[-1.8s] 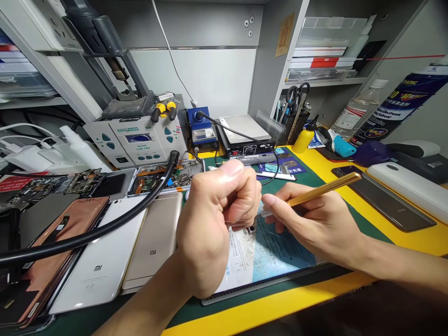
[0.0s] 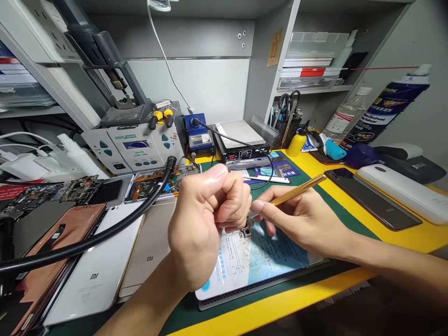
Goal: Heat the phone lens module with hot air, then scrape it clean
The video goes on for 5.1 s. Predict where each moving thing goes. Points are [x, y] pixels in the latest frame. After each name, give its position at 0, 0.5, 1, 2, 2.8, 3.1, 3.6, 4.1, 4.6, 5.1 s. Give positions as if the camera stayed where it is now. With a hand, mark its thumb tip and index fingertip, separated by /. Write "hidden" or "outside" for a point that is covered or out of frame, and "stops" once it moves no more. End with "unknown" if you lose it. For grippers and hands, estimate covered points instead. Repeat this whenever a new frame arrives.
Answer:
gold-handled precision knife: [288, 195] [289, 194] [292, 193] [291, 202] [293, 205] [295, 205] stops
left hand: [230, 135]/[217, 217] [232, 143]/[218, 218] [240, 149]/[219, 220] [242, 141]/[219, 220] [244, 153]/[218, 222] [231, 161]/[218, 222] [238, 149]/[219, 222] [229, 139]/[217, 222] [231, 137]/[217, 221] [234, 136]/[218, 221]
right hand: [247, 210]/[257, 218] [248, 208]/[261, 215] [251, 209]/[266, 213] [249, 217]/[260, 219] [254, 214]/[260, 220] [255, 215]/[261, 224] [256, 218]/[263, 228] [258, 218]/[263, 226] [257, 223]/[262, 227] [260, 219]/[264, 224]

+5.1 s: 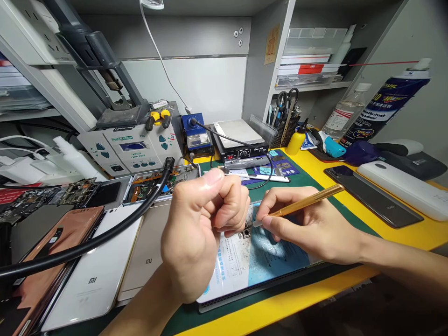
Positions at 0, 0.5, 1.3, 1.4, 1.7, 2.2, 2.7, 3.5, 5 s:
gold-handled precision knife: [298, 205] [302, 201] [305, 206] [305, 206] [305, 206] [304, 206] [301, 200] [302, 203] [308, 197]
left hand: [229, 136]/[215, 223] [230, 139]/[215, 222] [239, 140]/[215, 226] [240, 139]/[216, 226] [239, 137]/[215, 223] [231, 132]/[216, 225] [226, 131]/[214, 226] [228, 134]/[217, 224] [229, 169]/[210, 221]
right hand: [259, 219]/[264, 225] [264, 221]/[268, 221] [267, 216]/[269, 225] [267, 216]/[270, 225] [266, 214]/[269, 223] [264, 216]/[269, 222] [262, 212]/[265, 216] [263, 214]/[270, 220] [263, 203]/[271, 214]

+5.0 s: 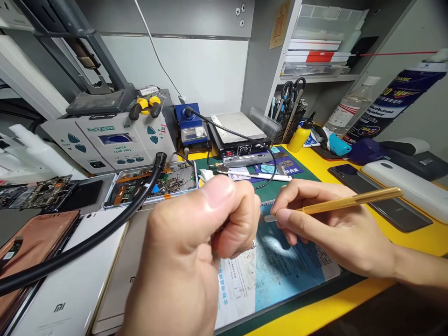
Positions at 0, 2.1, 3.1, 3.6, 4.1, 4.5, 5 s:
gold-handled precision knife: [330, 205] [344, 252] [346, 266] [340, 258] [338, 244] stops
right hand: [273, 210]/[282, 224] [282, 238]/[292, 249] [287, 251]/[292, 258] [283, 249]/[294, 258] [277, 248]/[282, 258] stops

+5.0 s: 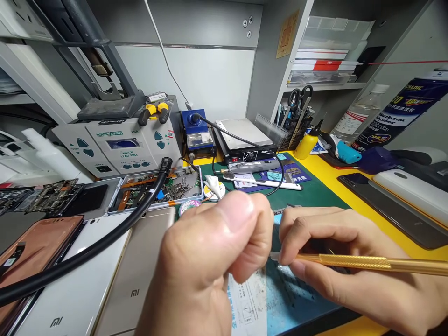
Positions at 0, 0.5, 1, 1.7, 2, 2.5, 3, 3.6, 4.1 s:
gold-handled precision knife: [361, 262] [362, 255] [361, 241] [316, 212] [313, 213] [318, 209] [324, 212] [339, 223] [340, 221]
right hand: [290, 267]/[295, 278] [291, 268]/[297, 273] [292, 260]/[304, 262] [276, 243]/[272, 238] [272, 233]/[271, 237] [273, 220]/[278, 234] [274, 230]/[280, 236] [278, 247]/[298, 249] [275, 242]/[290, 243]

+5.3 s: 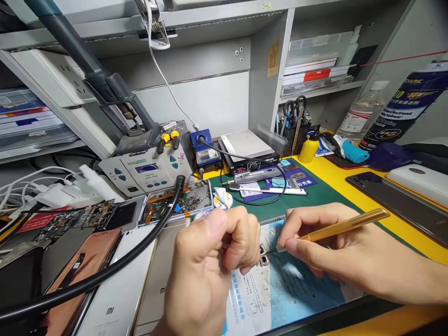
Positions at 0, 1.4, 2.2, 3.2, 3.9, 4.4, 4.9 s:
gold-handled precision knife: [329, 231] [326, 230] [325, 224] [324, 246] [350, 286] [341, 278] [351, 288]
left hand: [233, 198]/[222, 266] [244, 193]/[221, 265] [214, 189]/[211, 264] [243, 178]/[221, 264] [231, 175]/[222, 265] [233, 175]/[221, 263] [238, 176]/[221, 263]
right hand: [279, 243]/[289, 259] [277, 241]/[285, 259] [276, 237]/[282, 248] [275, 248]/[272, 259] [282, 269]/[284, 283] [278, 262]/[273, 273] [282, 266]/[280, 279]

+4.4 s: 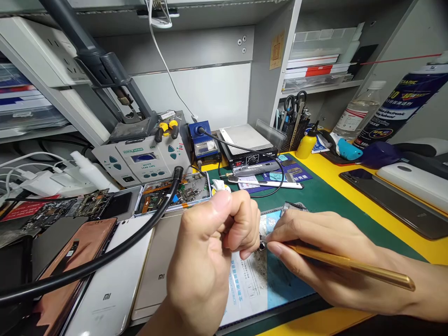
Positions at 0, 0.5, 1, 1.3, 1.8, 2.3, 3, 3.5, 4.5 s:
gold-handled precision knife: [336, 261] [345, 270] [338, 264] [339, 264] [335, 240] [297, 201] [296, 201] [299, 200] [299, 201]
left hand: [242, 158]/[226, 245] [247, 159]/[227, 245] [250, 162]/[226, 246] [248, 164]/[228, 245] [246, 164]/[226, 246] [235, 171]/[226, 244] [254, 154]/[231, 250] [251, 156]/[228, 244] [237, 155]/[226, 250]
right hand: [276, 248]/[272, 258] [280, 252]/[279, 264] [278, 250]/[276, 260] [278, 249]/[276, 260] [279, 239]/[285, 254] [264, 224]/[275, 231] [263, 224]/[271, 229] [266, 224]/[274, 228] [266, 226]/[274, 227]

